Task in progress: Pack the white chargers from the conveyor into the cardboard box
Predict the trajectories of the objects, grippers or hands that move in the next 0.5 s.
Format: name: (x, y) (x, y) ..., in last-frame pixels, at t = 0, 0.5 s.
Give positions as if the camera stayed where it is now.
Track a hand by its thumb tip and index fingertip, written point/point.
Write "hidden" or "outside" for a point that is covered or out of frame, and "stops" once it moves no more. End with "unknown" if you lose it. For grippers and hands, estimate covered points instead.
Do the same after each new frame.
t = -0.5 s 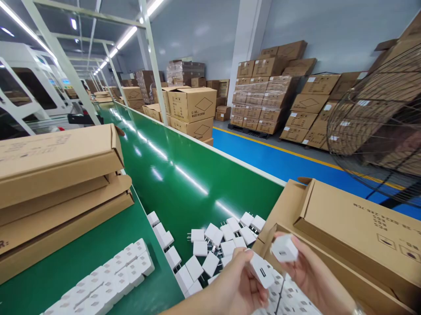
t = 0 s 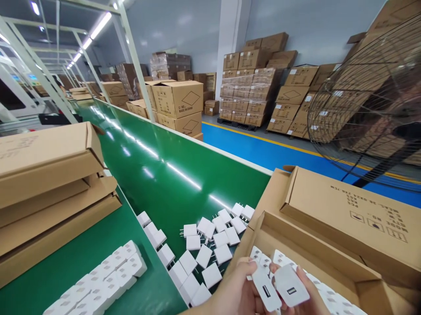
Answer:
white USB charger: (266, 289) (253, 248)
white USB charger: (287, 243) (305, 251)
left hand: (257, 256)/(274, 279) (258, 253)/(242, 229)

